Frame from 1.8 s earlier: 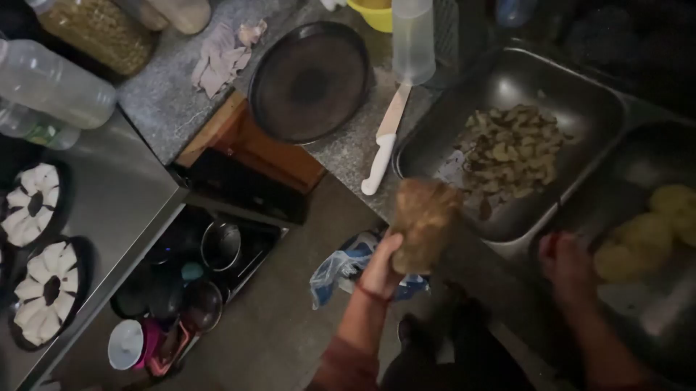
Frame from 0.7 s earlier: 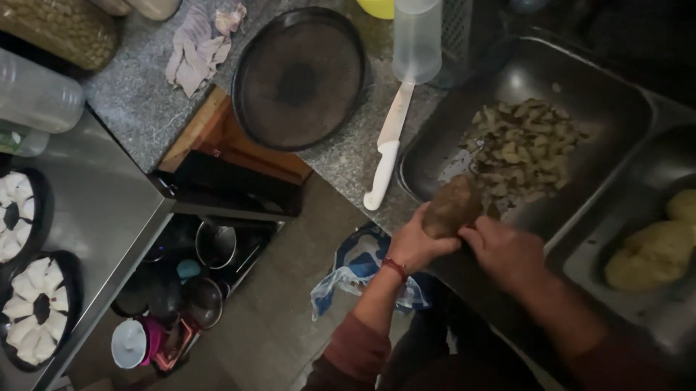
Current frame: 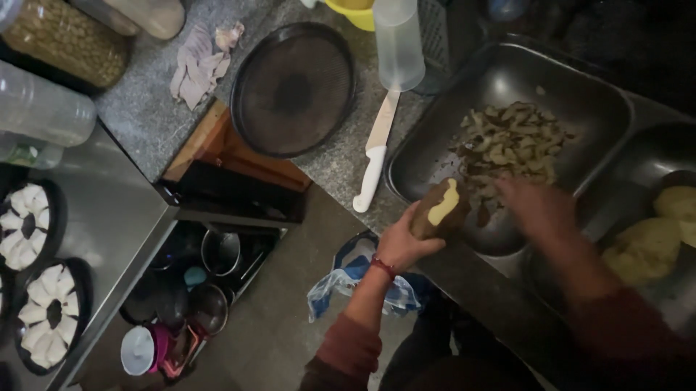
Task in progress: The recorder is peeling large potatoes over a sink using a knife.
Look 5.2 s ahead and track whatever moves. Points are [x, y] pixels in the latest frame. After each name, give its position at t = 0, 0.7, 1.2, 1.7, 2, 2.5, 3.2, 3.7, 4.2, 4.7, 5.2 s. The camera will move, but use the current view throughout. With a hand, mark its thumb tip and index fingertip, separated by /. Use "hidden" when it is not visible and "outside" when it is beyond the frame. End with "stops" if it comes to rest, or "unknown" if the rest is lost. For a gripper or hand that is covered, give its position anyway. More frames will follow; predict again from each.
large potato: [440, 207] [445, 209] [447, 206] [445, 210] [448, 209] [446, 216] [444, 217] [447, 225] stops
red-handled peeling knife: [456, 228] [455, 225] [450, 223] [453, 223] [455, 224] [483, 211] hidden hidden [485, 217] [472, 219] hidden
left hand: [442, 244]/[418, 200] [450, 247]/[419, 215] [446, 243]/[413, 203] [446, 250]/[417, 212] [446, 251]/[416, 210] [441, 252]/[415, 206] [450, 254]/[421, 214] [450, 268]/[414, 218] [456, 262]/[410, 217] stops
right hand: [502, 195]/[498, 190] [454, 236]/[470, 234] [455, 231]/[463, 227] [480, 221]/[477, 207] [468, 232]/[467, 223] [491, 205]/[494, 212] [476, 238]/[483, 232] [518, 222]/[512, 213] [497, 236]/[492, 225] [479, 226]/[477, 228] [502, 229]/[499, 220]

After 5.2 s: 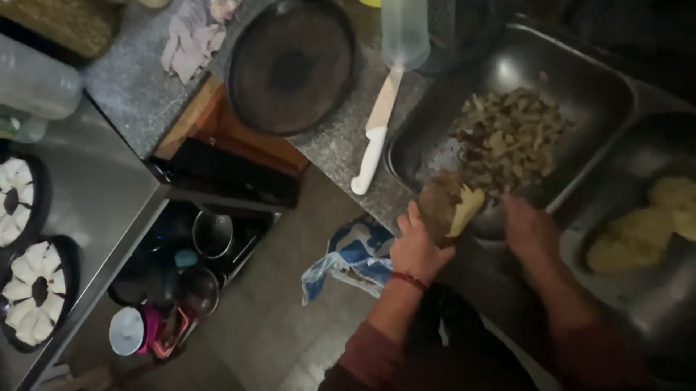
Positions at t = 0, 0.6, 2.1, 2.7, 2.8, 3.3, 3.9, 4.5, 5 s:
red-handled peeling knife: hidden hidden [487, 206] [487, 211] [472, 206] [496, 201] [467, 202] [505, 184] [494, 197]
left hand: [454, 248]/[410, 200] [451, 250]/[412, 203] [446, 260]/[414, 206] [440, 262]/[411, 207] [440, 257]/[410, 203] [438, 262]/[414, 206] [437, 258]/[410, 202] [435, 262]/[416, 204] [439, 256]/[419, 204]
right hand: [501, 216]/[497, 207] [492, 208]/[500, 208] [506, 219]/[495, 205] [510, 223]/[496, 208] [500, 224]/[484, 207] [510, 213]/[503, 210] [489, 214]/[478, 204] [519, 194]/[508, 180] [505, 217]/[495, 206]

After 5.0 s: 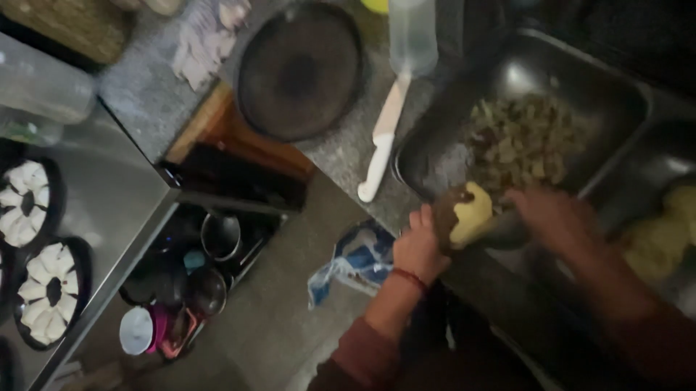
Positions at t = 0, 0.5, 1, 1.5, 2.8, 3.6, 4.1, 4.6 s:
large potato: [462, 215] [462, 220] [461, 218] [465, 217] [460, 214] [450, 225] [460, 223] [461, 227]
red-handled peeling knife: [503, 198] [483, 206] [490, 195] [505, 192] [544, 192] [537, 209] [537, 213] [521, 228]
left hand: [446, 257]/[426, 205] [440, 259]/[427, 205] [441, 258]/[427, 207] [438, 255]/[428, 203] [449, 258]/[427, 203] [451, 273]/[451, 228] [457, 263]/[452, 221] [453, 251]/[447, 212]
right hand: [514, 218]/[504, 207] [494, 212]/[491, 216] [508, 197]/[505, 199] [522, 198]/[509, 194] [537, 200]/[552, 207] [552, 209]/[540, 231] [551, 215]/[542, 237] [531, 231]/[527, 249]

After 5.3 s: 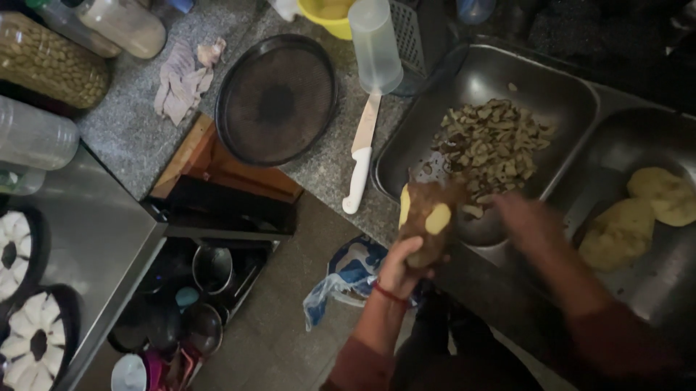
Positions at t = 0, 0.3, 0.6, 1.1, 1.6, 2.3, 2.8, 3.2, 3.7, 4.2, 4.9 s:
large potato: [427, 220] [424, 223] [428, 222] [432, 223] [429, 221] [425, 225] [423, 226] [419, 223] [421, 232] [435, 246] [432, 245]
red-handled peeling knife: [488, 202] [463, 210] [476, 213] [471, 215] [462, 221] [484, 202] [470, 223] [447, 222] [480, 197] [477, 220] [501, 216]
left hand: [417, 238]/[428, 215] [415, 239]/[431, 220] [413, 234]/[434, 230] [409, 234]/[444, 228] [410, 228]/[438, 224] [393, 231]/[428, 228] [390, 237]/[421, 232] [390, 237]/[429, 233] [387, 245]/[429, 242] [402, 269]/[434, 245] [411, 276]/[426, 234]
right hand: [503, 217]/[490, 202] [484, 223]/[473, 210] [487, 216]/[481, 209] [492, 220]/[480, 207] [479, 228]/[474, 219] [489, 218]/[481, 207] [480, 226]/[470, 215] [457, 234]/[456, 230] [483, 205]/[477, 198] [490, 225]/[489, 236] [506, 215]/[504, 223]

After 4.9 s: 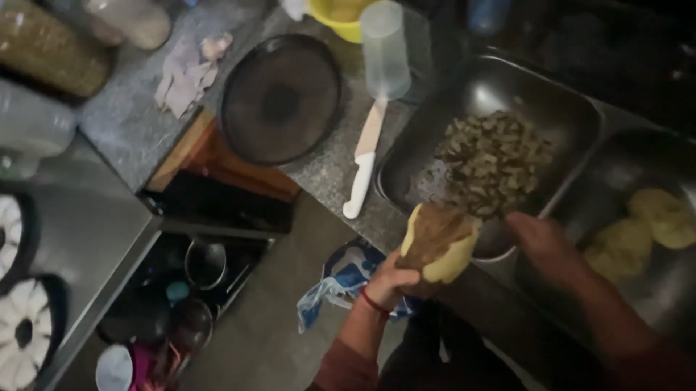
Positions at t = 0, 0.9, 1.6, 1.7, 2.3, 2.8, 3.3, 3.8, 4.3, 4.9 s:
large potato: [438, 244] [444, 218] [443, 227] [445, 223] [452, 232] [446, 211] [443, 225] [432, 230] [429, 236] [431, 238]
red-handled peeling knife: [506, 219] [458, 234] [480, 237] [464, 244] [503, 200] [488, 234] [474, 211] [475, 213] [463, 224] [462, 215]
left hand: [416, 274]/[432, 233] [454, 256]/[441, 216] [441, 254]/[436, 220] [447, 253]/[437, 217] [433, 251]/[430, 222] [445, 230]/[434, 200] [450, 242]/[437, 213] [441, 264]/[416, 222] [441, 275]/[415, 222] [438, 271]/[412, 224]
right hand: [511, 219]/[509, 226] [476, 245]/[469, 234] [502, 257]/[490, 240] [475, 256]/[473, 249] [489, 214]/[491, 191] [472, 241]/[471, 225] [471, 221]/[479, 219] [484, 224]/[479, 213] [480, 222]/[476, 219] [476, 220]/[468, 218]

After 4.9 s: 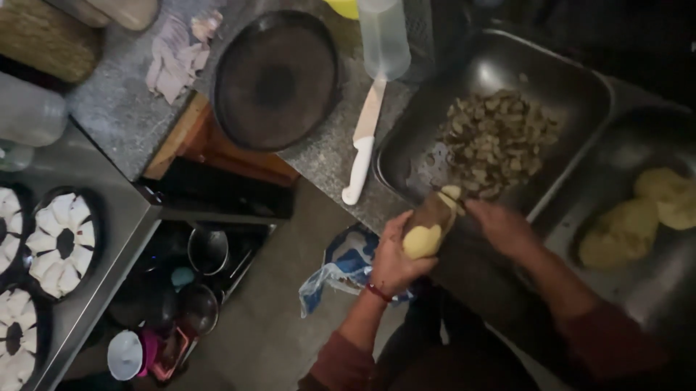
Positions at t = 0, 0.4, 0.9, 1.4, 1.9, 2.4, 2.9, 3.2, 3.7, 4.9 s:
red-handled peeling knife: [461, 202] [480, 190] [461, 206] [470, 209] [455, 209] [443, 237] [481, 200] [468, 200] [441, 254] [447, 231]
right hand: [475, 207]/[467, 206] [486, 197]/[484, 199] [474, 213]/[469, 207] [482, 220]/[474, 215] [473, 232]/[464, 218] [455, 251]/[456, 247] [488, 210]/[483, 204] [481, 216]/[473, 197] [451, 265]/[467, 266] [463, 242]/[469, 242]

